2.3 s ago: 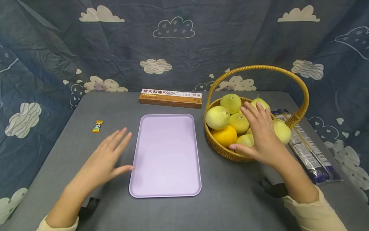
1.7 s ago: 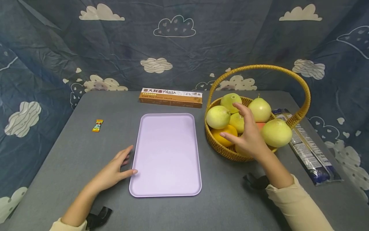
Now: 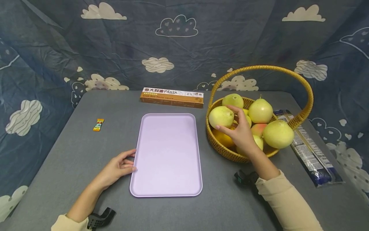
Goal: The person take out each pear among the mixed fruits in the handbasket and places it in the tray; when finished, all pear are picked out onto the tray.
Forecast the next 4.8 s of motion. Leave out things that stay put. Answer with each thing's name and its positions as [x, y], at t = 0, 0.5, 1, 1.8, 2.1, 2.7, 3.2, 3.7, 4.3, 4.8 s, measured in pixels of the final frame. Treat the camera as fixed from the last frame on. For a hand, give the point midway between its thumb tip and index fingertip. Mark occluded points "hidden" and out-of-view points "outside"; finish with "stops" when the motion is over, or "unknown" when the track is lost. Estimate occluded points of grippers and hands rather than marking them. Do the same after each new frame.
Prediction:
pale yellow-green pear: [221, 117] [200, 116] [166, 126] [160, 121] stops
right hand: [228, 116] [206, 115] [171, 124] [164, 117] [168, 117] [224, 119] [264, 118] [274, 122] [279, 127] [276, 130]

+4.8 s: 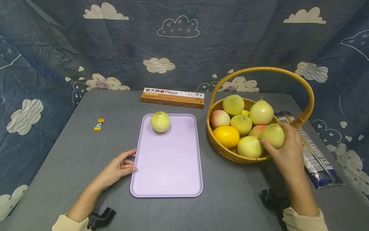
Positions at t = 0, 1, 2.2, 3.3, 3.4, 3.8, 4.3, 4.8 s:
yellow-green pear: [274, 137] [208, 123] [183, 121] stops
right hand: [276, 132] [212, 121] [187, 119] [241, 111] [250, 108] [264, 105] [266, 107] [267, 109]

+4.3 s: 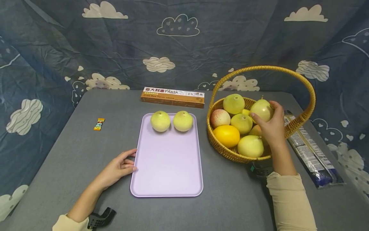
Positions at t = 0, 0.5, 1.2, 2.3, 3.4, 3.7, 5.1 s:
yellow-green pear with stem: [262, 112] [261, 112] [261, 111] [242, 112] [163, 142] [162, 142] [161, 143]
right hand: [266, 107] [267, 108] [267, 107] [246, 111] [169, 141] [168, 142] [234, 98]

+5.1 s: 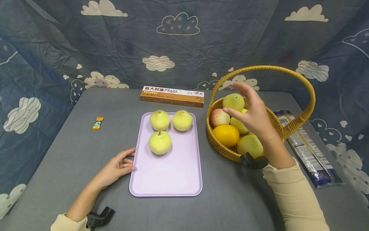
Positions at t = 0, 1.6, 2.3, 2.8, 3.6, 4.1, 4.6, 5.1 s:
speckled green pear: [234, 103] [233, 103] [232, 104] [234, 103] [238, 106] [195, 139] [186, 143] [185, 143]
right hand: [234, 98] [235, 98] [235, 100] [238, 99] [240, 102] [197, 136] [188, 141] [197, 137]

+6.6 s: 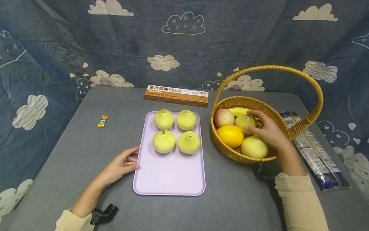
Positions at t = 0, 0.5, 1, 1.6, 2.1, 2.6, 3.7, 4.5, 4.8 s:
speckled green pear: [246, 124] [246, 124] [245, 124] [246, 124] [255, 116] [235, 132] [165, 173] stops
right hand: [250, 119] [251, 120] [250, 120] [250, 121] [259, 114] [239, 130] [168, 171] [186, 157] [222, 140]

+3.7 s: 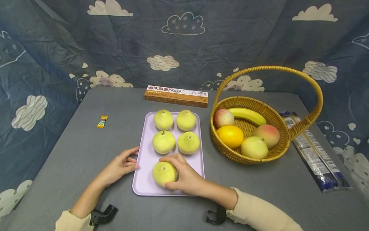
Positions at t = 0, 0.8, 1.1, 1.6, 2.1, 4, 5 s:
right hand: [167, 172] [185, 157] [221, 141] [259, 134] [259, 137] [257, 137] unknown

